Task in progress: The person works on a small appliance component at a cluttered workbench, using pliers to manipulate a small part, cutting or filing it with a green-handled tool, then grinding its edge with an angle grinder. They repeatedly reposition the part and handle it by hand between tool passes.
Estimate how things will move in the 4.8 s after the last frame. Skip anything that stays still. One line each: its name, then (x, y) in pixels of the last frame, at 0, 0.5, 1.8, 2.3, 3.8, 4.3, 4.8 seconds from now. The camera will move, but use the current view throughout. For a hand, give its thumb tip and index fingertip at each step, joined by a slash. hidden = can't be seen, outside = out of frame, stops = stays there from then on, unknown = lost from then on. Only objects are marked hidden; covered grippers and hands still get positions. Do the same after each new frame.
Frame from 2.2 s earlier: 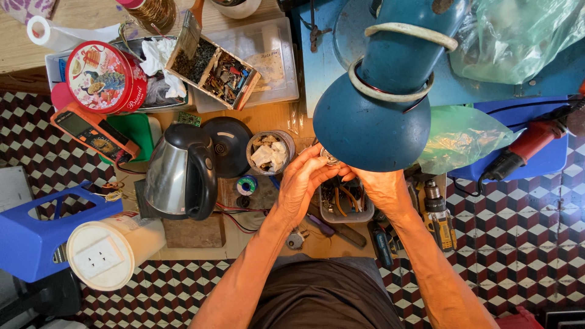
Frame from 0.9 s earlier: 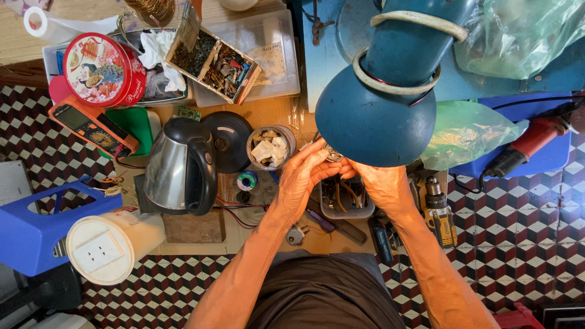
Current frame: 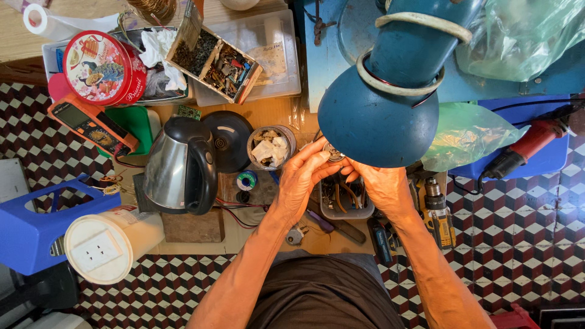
small metal part: (334, 153) (334, 153) (304, 184) (317, 181) (234, 189) (245, 188) (272, 195)
left hand: (322, 152)/(329, 137) (323, 154)/(331, 138) (297, 168)/(301, 164) (285, 178)/(280, 169) (229, 196)/(236, 192) (240, 196)/(247, 191) (267, 203)/(273, 197)
right hand: (352, 154)/(347, 151) (352, 153)/(347, 148) (316, 190)/(315, 191) (328, 186)/(326, 184) (297, 223)/(297, 211) (317, 208)/(319, 203) (343, 185)/(353, 177)

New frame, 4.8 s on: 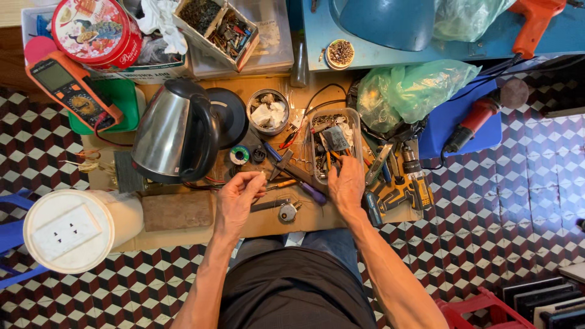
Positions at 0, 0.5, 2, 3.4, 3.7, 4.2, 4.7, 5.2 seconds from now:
small metal part: (263, 172) (300, 153) (330, 128) (330, 132) (331, 132) (330, 132) (328, 129) (332, 139)
orange-handled pliers: (331, 156) (338, 159) (344, 144) (342, 145) (342, 145) (342, 145) (345, 147) (325, 160)
left hand: (259, 178)/(264, 175) (292, 159)/(297, 153) (324, 127)/(331, 131) (326, 132)/(328, 133) (326, 133)/(328, 134) (326, 133)/(328, 132) (323, 134)/(324, 130) (329, 141)/(330, 140)
right hand: (329, 161)/(337, 153) (332, 162)/(337, 163) (341, 156)/(343, 139) (344, 163)/(345, 139) (344, 165)/(345, 140) (342, 164)/(343, 140) (339, 160)/(336, 162) (343, 160)/(342, 157)

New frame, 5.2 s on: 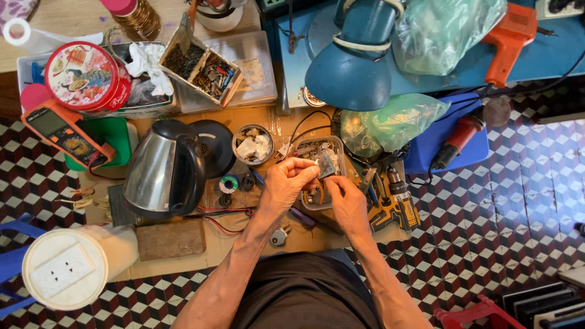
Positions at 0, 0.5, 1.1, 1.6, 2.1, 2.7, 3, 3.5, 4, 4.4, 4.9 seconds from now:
small metal part: (317, 164) (354, 188) (445, 211) (454, 196) (402, 177) hidden hidden hidden hidden hidden hidden
red angle grinder: (462, 134) (462, 134) (462, 134) (462, 134) (462, 134) (462, 134) (464, 137) outside outside outside (525, 252)
left hand: (314, 167)/(316, 166) (347, 191)/(349, 189) (443, 221)/(441, 218) (447, 201)/(443, 202) (402, 178)/(400, 178) (404, 204)/(401, 204) (419, 188)/(412, 190) (536, 164)/(523, 164) (499, 215)/(487, 215) (465, 238)/(464, 246) (460, 281)/(455, 273)
right hand: (330, 183)/(330, 178) (364, 187)/(354, 178) (459, 215)/(443, 207) (470, 188)/(457, 182) (519, 55)/(502, 60) (425, 133)/(429, 147) (439, 134)/(433, 142) outside outside outside/(584, 221) (543, 234)/(519, 227)

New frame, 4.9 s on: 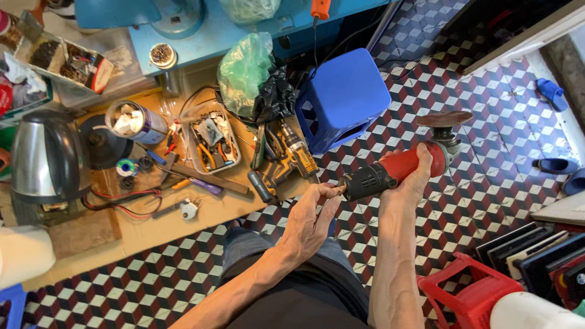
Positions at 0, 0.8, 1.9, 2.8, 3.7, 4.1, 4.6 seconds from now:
small metal part: hidden (226, 142) (213, 117) (210, 123) (219, 115) stops
red angle grinder: (407, 165) (295, 179) (238, 145) (237, 142) (217, 134) stops
left hand: (337, 200)/(334, 195) (218, 145)/(226, 144) (209, 120)/(213, 120) (203, 127)/(210, 127) (214, 119)/(218, 121) stops
right hand: (422, 146)/(413, 150) (309, 159)/(316, 160) (240, 140)/(248, 143) (243, 134)/(254, 135) (230, 124)/(241, 124) (231, 125)/(240, 126) (232, 125)/(240, 129)

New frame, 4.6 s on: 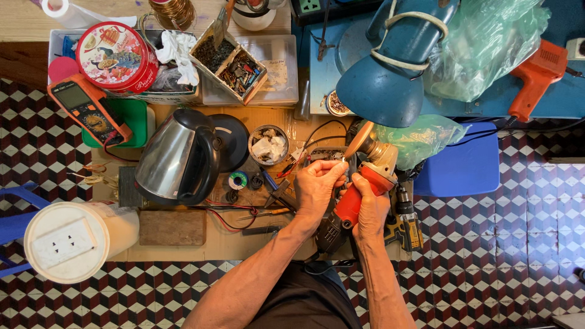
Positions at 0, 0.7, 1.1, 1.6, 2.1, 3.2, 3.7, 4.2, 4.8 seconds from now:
small metal part: (345, 159) (344, 159) (343, 160) (343, 161) (344, 161) (342, 163) (336, 165) stops
red angle grinder: (356, 196) (356, 196) (355, 197) (355, 197) (355, 197) (355, 198) (362, 202) (385, 226) (386, 229)
left hand: (343, 165)/(342, 164) (342, 165)/(342, 164) (342, 165)/(341, 164) (342, 167)/(340, 165) (341, 166)/(340, 165) (339, 169)/(338, 167) (335, 168)/(334, 166) (322, 172)/(326, 165) (324, 173)/(331, 167)
right hand: (358, 178)/(357, 179) (356, 178)/(357, 178) (356, 178)/(360, 176) (356, 178)/(355, 179) (355, 179)/(354, 180) (356, 180)/(356, 179) (363, 185)/(364, 184) (375, 214)/(373, 211) (369, 218)/(371, 207)

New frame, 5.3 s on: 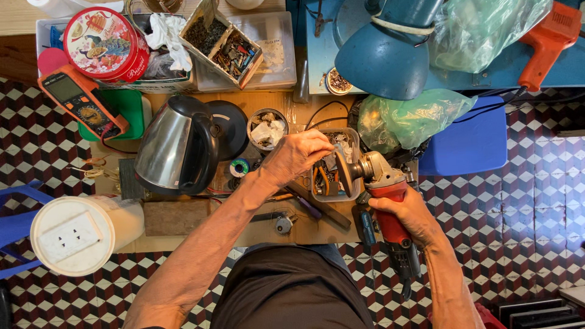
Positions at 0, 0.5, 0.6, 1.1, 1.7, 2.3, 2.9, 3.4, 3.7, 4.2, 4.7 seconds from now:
small metal part: (335, 149) (329, 148) (330, 145) (329, 147) (329, 146) (316, 123) (327, 133) (330, 140) stops
red angle grinder: (391, 211) (392, 212) (392, 212) (385, 203) (384, 198) (384, 202) (384, 205) (379, 207) stops
left hand: (326, 155)/(331, 148) (324, 150)/(324, 147) (323, 150)/(324, 148) (323, 152)/(324, 146) (325, 148)/(325, 137) (311, 125)/(321, 120) (328, 129)/(336, 120) (331, 135)/(338, 121) stops
right hand: (374, 202)/(377, 190) (376, 203)/(378, 195) (376, 202)/(377, 197) (366, 191)/(392, 178) (374, 183)/(377, 179) (375, 187)/(372, 186) (368, 195)/(368, 190) (363, 196)/(365, 190) stops

